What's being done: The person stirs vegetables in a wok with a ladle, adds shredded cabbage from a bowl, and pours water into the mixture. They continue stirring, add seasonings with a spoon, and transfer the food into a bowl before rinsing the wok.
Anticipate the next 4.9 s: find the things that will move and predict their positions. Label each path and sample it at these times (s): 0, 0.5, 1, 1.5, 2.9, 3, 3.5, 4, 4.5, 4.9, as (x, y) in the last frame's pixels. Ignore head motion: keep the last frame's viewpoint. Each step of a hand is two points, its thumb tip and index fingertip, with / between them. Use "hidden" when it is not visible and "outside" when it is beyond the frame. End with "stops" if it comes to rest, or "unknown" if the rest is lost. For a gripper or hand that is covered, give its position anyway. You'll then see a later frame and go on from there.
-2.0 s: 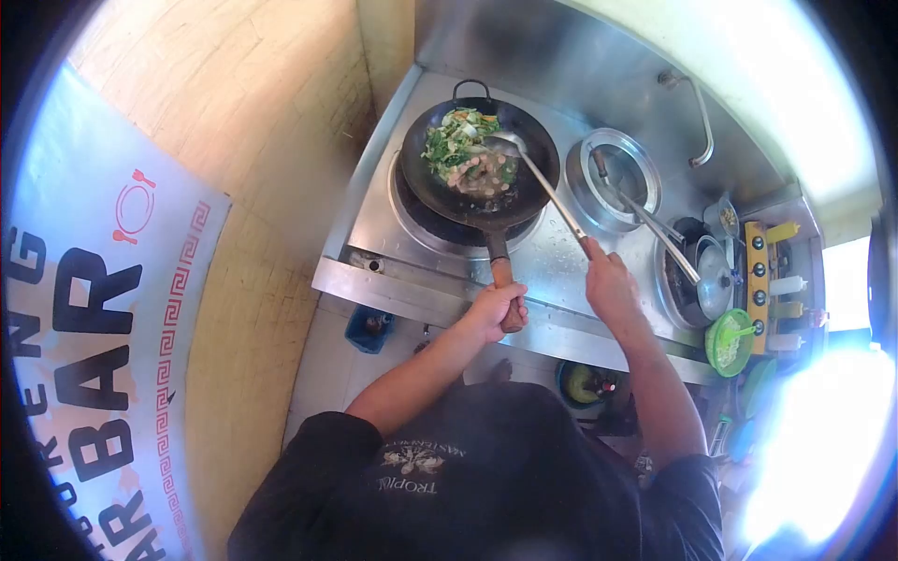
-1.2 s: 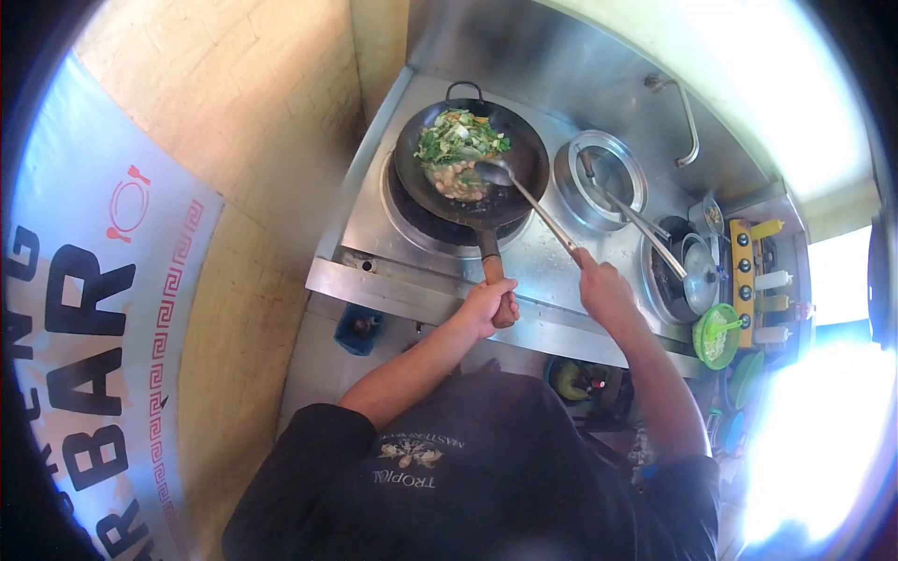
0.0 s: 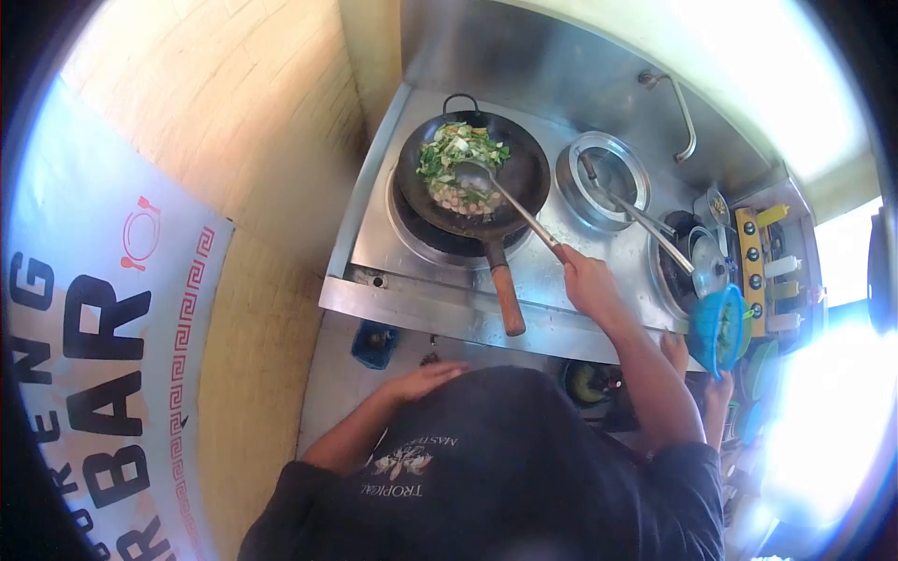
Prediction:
long steel ladle with wooden grip: (521, 210) (520, 222) (511, 215) (522, 208) (528, 211) (521, 210) (542, 232) (536, 230) (587, 239) (604, 245)
left hand: (459, 375)/(463, 357) (418, 409)/(422, 403) (382, 393)/(374, 395) (501, 311)/(502, 310) (528, 304)/(525, 305) (528, 304)/(527, 302) (563, 278)/(565, 282) (536, 261)/(534, 255) (588, 275)/(577, 270) (605, 285)/(592, 279)
right hand: (571, 263)/(566, 246) (566, 281)/(561, 263) (562, 272)/(555, 254) (563, 266)/(557, 249) (557, 260)/(557, 240) (557, 259)/(557, 237) (580, 305)/(580, 282) (725, 337)/(729, 336) (716, 336)/(732, 322) (721, 333)/(728, 325)

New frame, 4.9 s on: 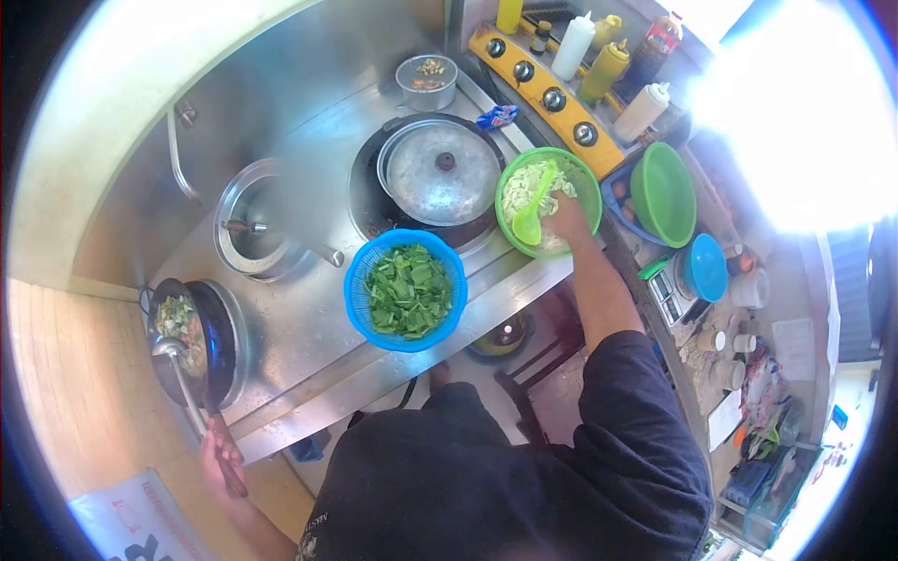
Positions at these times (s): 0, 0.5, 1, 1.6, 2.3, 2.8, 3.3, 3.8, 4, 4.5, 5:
long steel ladle with wooden grip: (189, 397) (190, 403) (188, 405) (189, 409) (180, 410) (144, 441) (150, 440) (177, 417) (179, 395) (187, 372) (178, 361)
handful of shredded cabbage: (553, 196) (564, 194) (562, 193) (546, 199) (585, 170) (206, 276) (163, 387) stops
left hand: (206, 429)/(212, 418) (208, 435)/(214, 423) (205, 435)/(210, 424) (206, 440)/(211, 429) (194, 437)/(198, 423) (157, 463)/(159, 448) (166, 465)/(172, 452) (194, 419)/(205, 416) (206, 425)/(200, 411) (230, 426)/(234, 426) (231, 431)/(234, 427)
right hand: (544, 217)/(554, 192) (563, 180)/(569, 166) (564, 174)/(566, 172) (530, 190)/(544, 173) (596, 141)/(598, 142) (226, 215)/(229, 206) (153, 346)/(152, 337) (193, 453)/(195, 427) (209, 421)/(196, 400) (215, 386)/(209, 369) (195, 365)/(200, 358)

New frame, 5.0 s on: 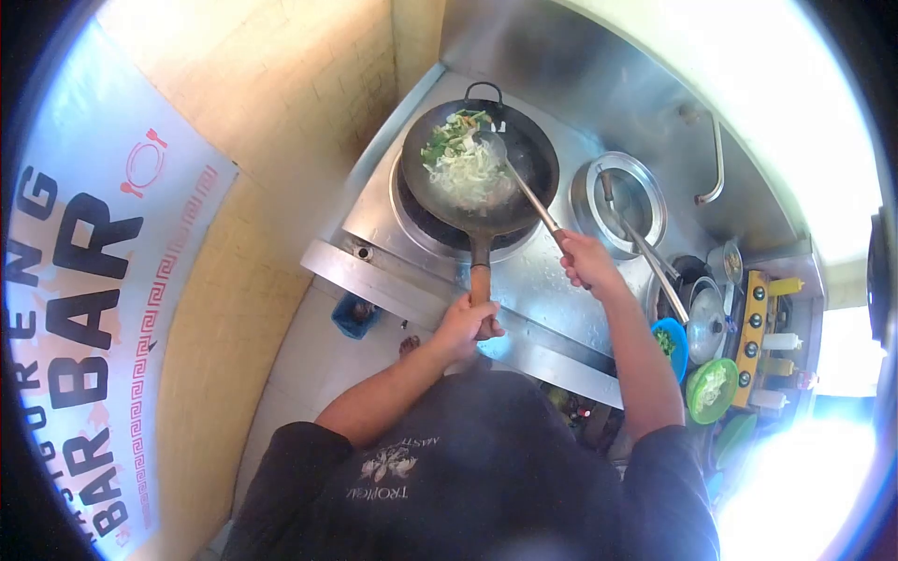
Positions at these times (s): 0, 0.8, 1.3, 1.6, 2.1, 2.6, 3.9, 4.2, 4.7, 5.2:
long steel ladle with wooden grip: (530, 196) (546, 234) (504, 180) (533, 196) (536, 219) (531, 203) (551, 210) (541, 209) (542, 217) (553, 204)
right hand: (567, 237)/(556, 230) (600, 289)/(595, 268) (543, 223)/(541, 205) (566, 237)/(563, 225) (584, 275)/(579, 254) (569, 259)/(565, 238) (604, 276)/(594, 252) (582, 262)/(576, 242) (590, 276)/(585, 258) (596, 260)/(588, 242)

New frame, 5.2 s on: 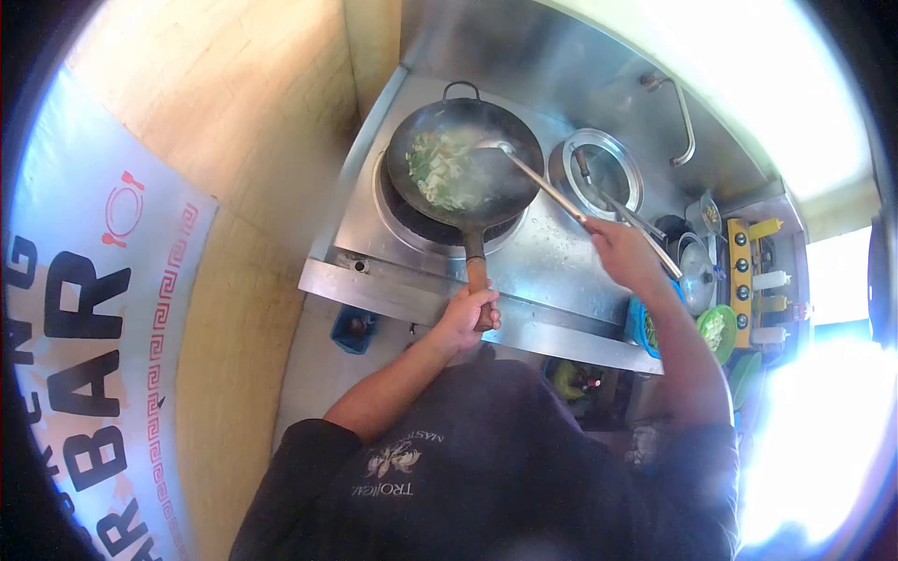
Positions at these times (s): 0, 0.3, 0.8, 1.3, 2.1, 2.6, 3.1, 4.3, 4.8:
long steel ladle with wooden grip: (547, 188) (539, 210) (493, 177) (527, 168) (501, 199) (478, 179) (480, 170) (545, 206) (526, 226)
right hand: (596, 233)/(585, 217) (598, 254)/(586, 242) (538, 223)/(527, 205) (558, 215)/(553, 201) (550, 258)/(542, 239) (513, 231)/(507, 208) (510, 217)/(506, 199) (599, 250)/(592, 234) (574, 278)/(569, 264)

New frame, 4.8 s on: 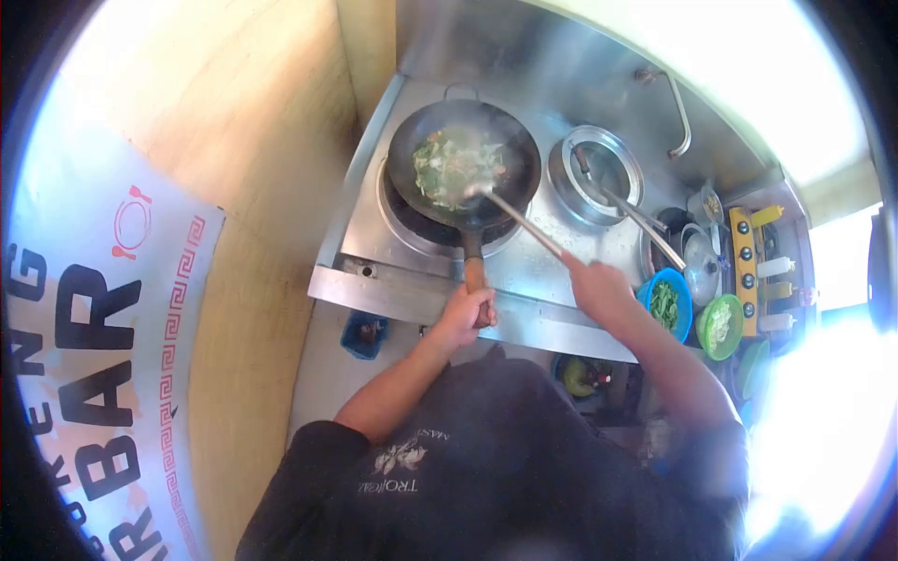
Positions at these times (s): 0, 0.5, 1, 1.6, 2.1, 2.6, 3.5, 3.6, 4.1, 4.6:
long steel ladle with wooden grip: (528, 224) (512, 212) (521, 160) (516, 179) (509, 207) (544, 184) (533, 179) (547, 184) (528, 210) (507, 199)
right hand: (577, 273)/(571, 259) (564, 262)/(558, 245) (549, 207)/(549, 190) (564, 234)/(558, 216) (558, 264)/(555, 243) (596, 230)/(587, 213) (576, 211)/(567, 202) (607, 208)/(593, 203) (579, 264)/(572, 253) (559, 235)/(549, 221)

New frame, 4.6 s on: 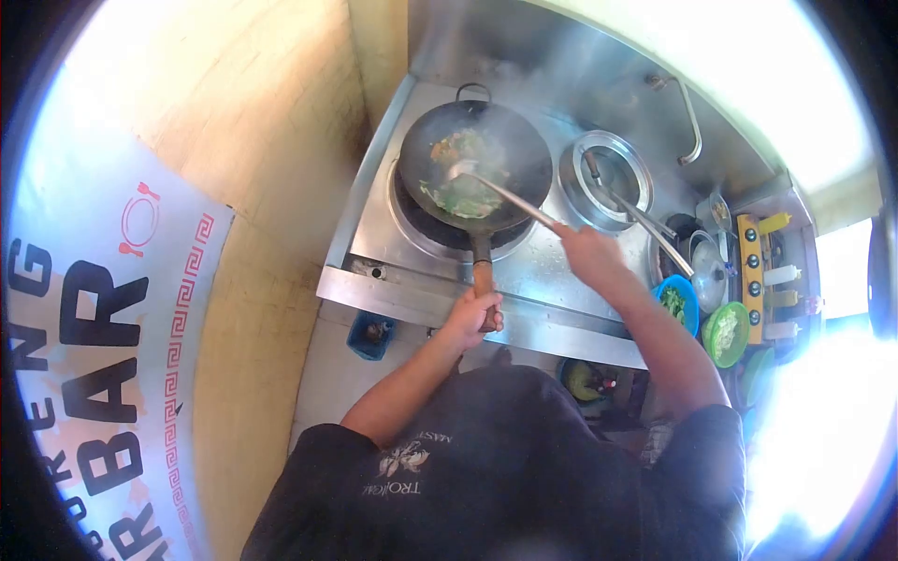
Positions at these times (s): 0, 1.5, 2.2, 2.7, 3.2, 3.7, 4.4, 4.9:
long steel ladle with wooden grip: (519, 203) (513, 215) (512, 191) (535, 214) (538, 210) (523, 181) (627, 238) (749, 343)
left hand: (500, 294)/(496, 285) (503, 291)/(499, 284) (504, 292)/(498, 285) (506, 292)/(500, 286) (505, 292)/(499, 286) (502, 289)/(498, 289) (593, 285)/(591, 258) (729, 283)/(730, 274)
right hand: (570, 241)/(561, 226) (550, 261)/(545, 246) (545, 229)/(542, 221) (577, 264)/(574, 247) (577, 261)/(571, 246) (570, 228)/(560, 210) (645, 318)/(632, 306) (737, 396)/(732, 390)

